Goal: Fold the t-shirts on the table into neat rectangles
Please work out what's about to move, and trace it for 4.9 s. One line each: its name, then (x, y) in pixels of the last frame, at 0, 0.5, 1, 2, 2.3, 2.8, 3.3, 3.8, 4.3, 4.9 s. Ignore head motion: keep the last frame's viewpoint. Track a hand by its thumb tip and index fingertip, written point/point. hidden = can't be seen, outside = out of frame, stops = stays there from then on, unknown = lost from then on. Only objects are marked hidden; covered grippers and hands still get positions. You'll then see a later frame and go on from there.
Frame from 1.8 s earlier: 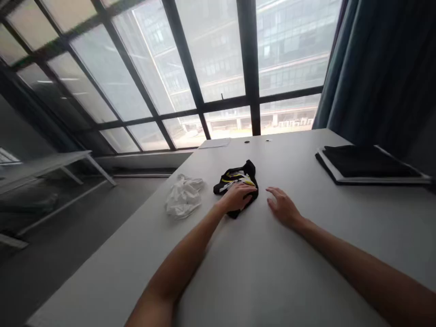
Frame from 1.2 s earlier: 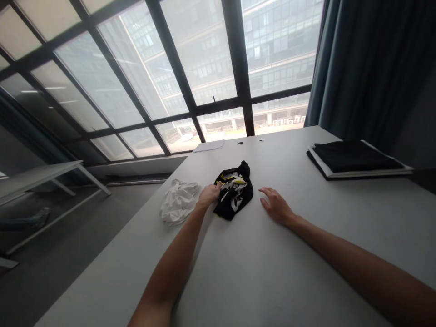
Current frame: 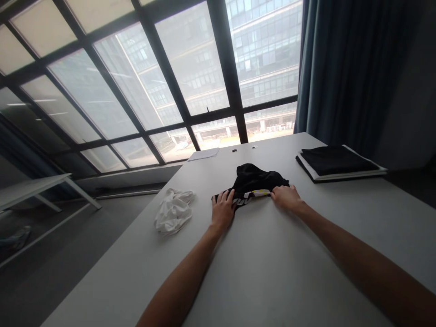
black t-shirt with white and yellow print: (251, 184) (249, 191) (249, 192) (249, 184) (247, 174) (247, 176) (247, 175) (245, 172) (246, 192) (249, 214)
left hand: (236, 205)/(235, 192) (239, 204)/(240, 204) (231, 205)/(239, 200) (230, 201)/(242, 187) (231, 186)/(239, 176) (204, 204)/(203, 195) (202, 194)/(200, 183) (229, 185)/(234, 183) (224, 226)/(232, 224) (227, 230)/(229, 226)
right hand: (271, 193)/(274, 198) (268, 191)/(267, 193) (269, 187)/(264, 186) (264, 194)/(261, 192) (258, 181)/(257, 180) (257, 181)/(255, 177) (258, 183)/(255, 176) (265, 176)/(261, 174) (287, 213)/(282, 217) (270, 219)/(271, 219)

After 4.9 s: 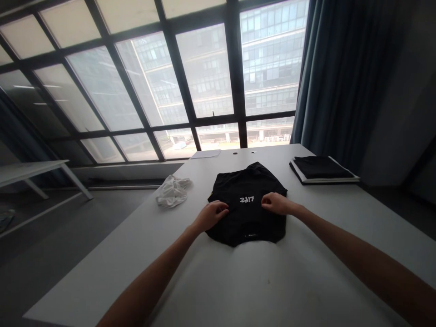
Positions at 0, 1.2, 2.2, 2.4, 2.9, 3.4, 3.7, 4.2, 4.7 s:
black t-shirt with white and yellow print: (247, 202) (248, 203) (252, 226) (252, 228) (252, 225) (252, 220) (252, 222) (250, 221) (248, 210)
left hand: (229, 212)/(230, 210) (222, 207)/(227, 202) (220, 175)/(219, 176) (227, 178)/(225, 178) (226, 179)/(226, 179) (234, 180)/(233, 175) (232, 179)/(229, 176) (230, 170)/(227, 168) (240, 204)/(241, 195)
right hand: (264, 207)/(264, 208) (281, 200)/(277, 195) (266, 171)/(267, 172) (261, 168)/(263, 167) (263, 162)/(263, 161) (260, 166)/(259, 165) (258, 177)/(260, 173) (258, 167)/(259, 164) (261, 193)/(259, 186)

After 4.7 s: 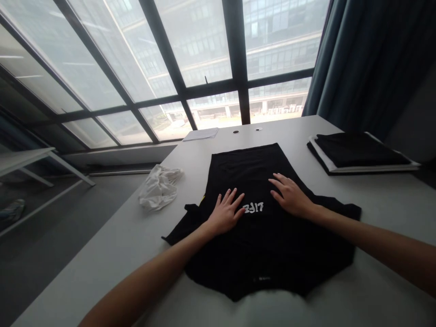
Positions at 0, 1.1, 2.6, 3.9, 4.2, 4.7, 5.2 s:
left hand: (244, 206)/(244, 192) (221, 214)/(221, 202) (245, 319)/(248, 301) (236, 250)/(241, 227) (223, 230)/(222, 212) (225, 230)/(220, 211) (236, 249)/(237, 225)
right hand: (272, 190)/(268, 179) (342, 209)/(343, 208) (301, 283)/(296, 279) (282, 254)/(272, 227) (282, 255)/(272, 226) (283, 246)/(274, 223) (291, 234)/(285, 213)

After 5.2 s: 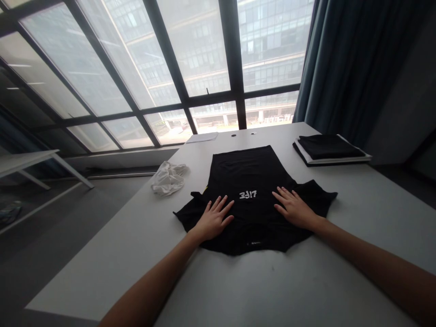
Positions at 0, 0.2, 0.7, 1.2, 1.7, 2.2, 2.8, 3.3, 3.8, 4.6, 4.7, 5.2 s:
left hand: (233, 218)/(234, 202) (234, 221)/(235, 205) (219, 170)/(224, 168) (225, 159)/(231, 157) (229, 154)/(233, 153) (230, 152)/(234, 151) (228, 154)/(233, 151) (227, 156)/(232, 154) (224, 159)/(229, 157) (252, 186)/(249, 177) (252, 189)/(248, 180) (252, 198)/(252, 188)
right hand: (275, 207)/(272, 194) (278, 212)/(275, 199) (269, 163)/(263, 163) (259, 154)/(252, 155) (258, 149)/(252, 151) (260, 147)/(254, 148) (254, 149)/(249, 149) (252, 150)/(246, 151) (256, 153)/(250, 154) (253, 180)/(251, 173) (254, 182)/(252, 176) (256, 193)/(254, 185)

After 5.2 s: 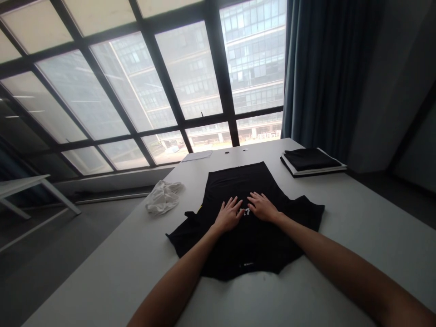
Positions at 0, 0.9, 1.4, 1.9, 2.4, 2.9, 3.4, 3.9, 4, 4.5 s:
left hand: (244, 210)/(244, 200) (250, 220)/(251, 208) (250, 220)/(251, 208) (252, 216)/(253, 203) (251, 219)/(252, 204) (254, 215)/(257, 201) (288, 219)/(289, 204) (285, 219)/(290, 207) (285, 219)/(290, 207) (280, 206)/(288, 199)
right hand: (248, 205)/(247, 197) (250, 207)/(246, 199) (250, 206)/(247, 199) (251, 206)/(246, 199) (251, 206)/(247, 199) (266, 194)/(259, 186) (312, 193)/(311, 198) (312, 204)/(312, 204) (313, 205)/(315, 206) (310, 192)/(314, 198)

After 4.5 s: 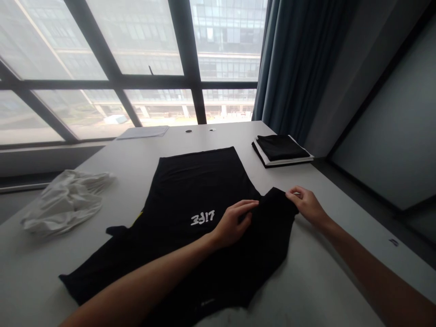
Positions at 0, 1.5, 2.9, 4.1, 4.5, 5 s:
left hand: (253, 214)/(262, 204) (251, 219)/(260, 215) (249, 221)/(249, 220) (251, 227)/(251, 202) (243, 215)/(248, 198) (244, 215)/(248, 198)
right hand: (286, 192)/(289, 198) (259, 200)/(250, 190) (256, 203)/(249, 195) (248, 221)/(248, 200) (250, 218)/(249, 195) (250, 213)/(248, 194)

